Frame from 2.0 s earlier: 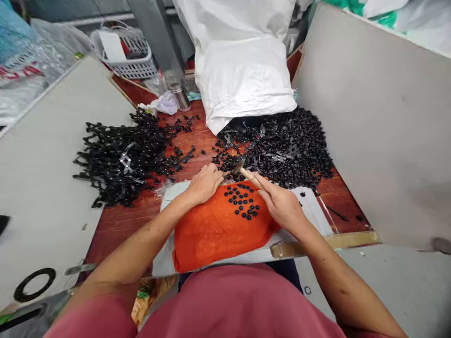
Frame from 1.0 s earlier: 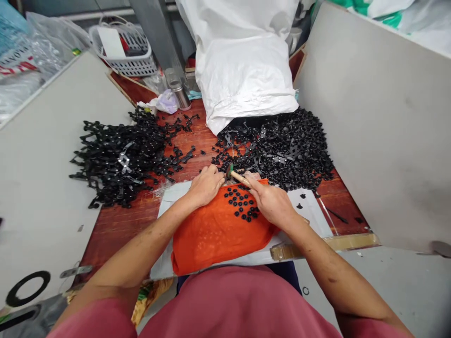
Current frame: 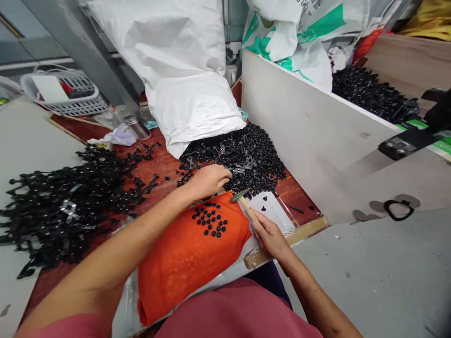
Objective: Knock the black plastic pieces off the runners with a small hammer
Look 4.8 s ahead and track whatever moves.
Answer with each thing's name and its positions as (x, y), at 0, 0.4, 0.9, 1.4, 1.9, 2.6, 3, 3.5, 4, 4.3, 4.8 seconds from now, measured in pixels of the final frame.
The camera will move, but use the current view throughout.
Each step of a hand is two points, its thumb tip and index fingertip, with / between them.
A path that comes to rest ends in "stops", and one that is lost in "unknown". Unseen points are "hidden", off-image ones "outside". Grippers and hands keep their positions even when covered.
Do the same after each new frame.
small wooden-handled hammer: (248, 207) (248, 212) (249, 210) (241, 213) (209, 223) (221, 223) (217, 228) (243, 223) stops
black plastic runner: (239, 170) (250, 163) (214, 158) (196, 226) (200, 243) (208, 253) (211, 280) (185, 235) (190, 226) stops
left hand: (226, 177)/(229, 178) (249, 165)/(248, 165) (221, 145)/(219, 142) (203, 196)/(208, 198) (195, 214)/(199, 219) (204, 239)/(205, 225) (213, 266)/(224, 256) (184, 218)/(185, 223) (188, 211)/(190, 215) (189, 212)/(190, 213) (187, 209)/(189, 213)

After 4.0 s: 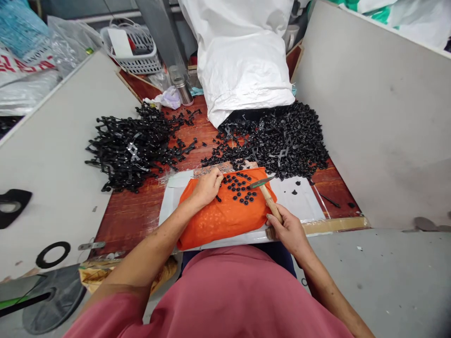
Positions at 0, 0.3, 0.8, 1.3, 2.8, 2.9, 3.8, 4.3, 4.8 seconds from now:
small wooden-handled hammer: (270, 201) (270, 201) (269, 201) (267, 200) (242, 185) (246, 181) (239, 186) (238, 181) (265, 192)
black plastic runner: (219, 191) (219, 192) (218, 192) (219, 194) (219, 192) (219, 192) (219, 194) (219, 196) (212, 196)
left hand: (220, 176)/(221, 180) (221, 178)/(221, 180) (220, 174)/(221, 179) (221, 178)/(221, 178) (217, 176)/(218, 174) (218, 175)/(218, 174) (216, 176)/(218, 174) (215, 200)/(220, 201) (219, 186)/(214, 188)
right hand: (268, 214)/(265, 207) (268, 214)/(264, 207) (268, 214)/(265, 206) (269, 212)/(264, 204) (250, 194)/(242, 177) (252, 192)/(245, 175) (247, 193)/(240, 178) (246, 186)/(237, 172) (272, 203)/(265, 187)

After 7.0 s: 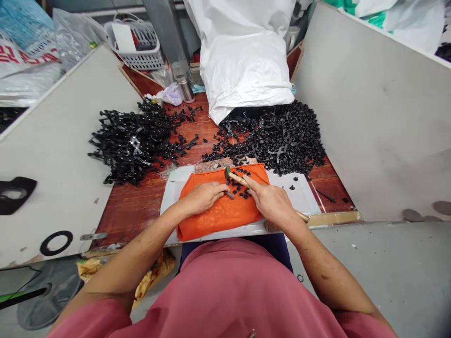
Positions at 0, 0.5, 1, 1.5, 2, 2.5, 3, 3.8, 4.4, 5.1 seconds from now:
small wooden-handled hammer: (244, 183) (267, 195) (266, 196) (254, 195) (252, 195) (259, 199) (263, 205) (261, 205) stops
left hand: (223, 192)/(229, 191) (227, 190)/(224, 192) (230, 191)/(225, 193) (230, 193)/(224, 194) (230, 194)/(223, 196) (227, 194)/(221, 197) (227, 194)/(224, 197) stops
right hand: (253, 190)/(244, 173) (275, 208)/(269, 192) (274, 209)/(268, 191) (262, 210)/(255, 191) (262, 210)/(255, 191) (267, 215)/(261, 196) (271, 220)/(266, 202) (269, 219)/(264, 201) stops

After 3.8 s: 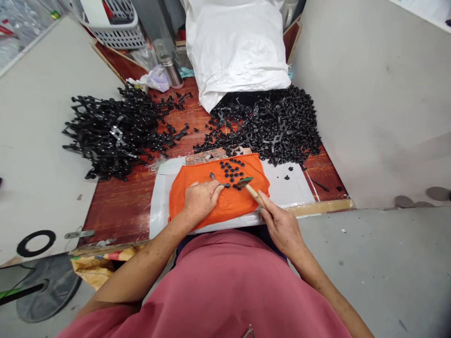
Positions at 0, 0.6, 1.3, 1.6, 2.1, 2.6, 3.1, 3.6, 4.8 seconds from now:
small wooden-handled hammer: (256, 196) (254, 194) (254, 194) (254, 190) (242, 195) (252, 189) (277, 191) stops
black plastic runner: (219, 183) (218, 182) (219, 184) (219, 183) (218, 184) (212, 191) (169, 167) hidden hidden
left hand: (221, 187)/(218, 190) (219, 185)/(218, 190) (222, 187)/(219, 190) (222, 187)/(218, 190) (220, 186)/(218, 191) (215, 180)/(216, 179) (163, 154)/(162, 146) (248, 140)/(248, 143) (269, 140)/(278, 133)
right hand: (264, 210)/(259, 192) (263, 208)/(257, 190) (262, 208)/(257, 190) (263, 206)/(256, 186) (254, 208)/(247, 189) (256, 202)/(249, 188) (279, 205)/(274, 192) (281, 204)/(273, 192) (283, 203)/(274, 194)

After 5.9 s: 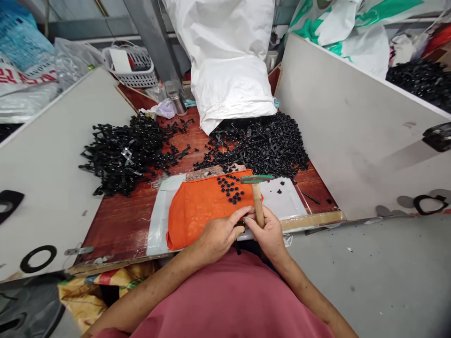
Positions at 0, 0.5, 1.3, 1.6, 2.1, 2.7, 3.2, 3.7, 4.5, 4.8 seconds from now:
small wooden-handled hammer: (259, 204) (263, 207) (261, 213) (260, 213) (255, 207) (244, 207) (241, 202) (248, 201) (265, 213) (265, 213)
black plastic runner: (241, 228) (221, 212) (228, 206) (227, 207) (227, 209) (227, 209) (225, 209) (227, 209) (222, 197) (223, 198)
left hand: (242, 228)/(251, 208) (222, 204)/(225, 200) (225, 195)/(223, 200) (224, 195)/(223, 200) (224, 197)/(223, 198) (223, 196)/(223, 197) (227, 212)/(227, 205) (228, 213)/(228, 215) (228, 204)/(227, 208) (228, 204)/(228, 208)
right hand: (247, 217)/(247, 214) (256, 218)/(254, 214) (260, 226)/(256, 222) (260, 226)/(256, 222) (263, 220)/(256, 206) (256, 220)/(249, 203) (239, 217)/(237, 215) (245, 215)/(243, 213) (269, 226)/(264, 223) (268, 225)/(263, 222)

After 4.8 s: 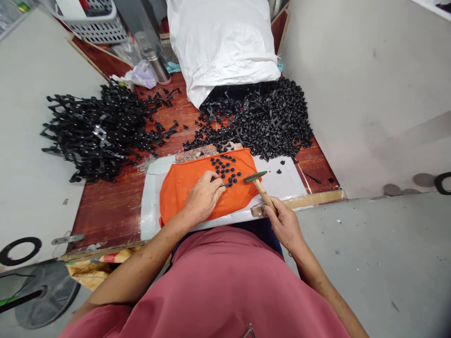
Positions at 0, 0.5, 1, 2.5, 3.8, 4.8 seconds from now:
small wooden-handled hammer: (264, 194) (261, 195) (246, 192) (259, 190) (238, 183) (261, 186)
black plastic runner: (218, 180) (218, 179) (221, 183) (213, 172) (214, 172) hidden
left hand: (224, 187)/(224, 190) (224, 187)/(223, 191) (224, 189)/(224, 191) (214, 176)/(213, 179) (217, 177)/(215, 179) unknown
right hand: (267, 207)/(261, 203) (266, 207)/(260, 201) (260, 206)/(252, 188) (265, 204)/(261, 187) (250, 195)/(244, 178) (270, 199)/(264, 183)

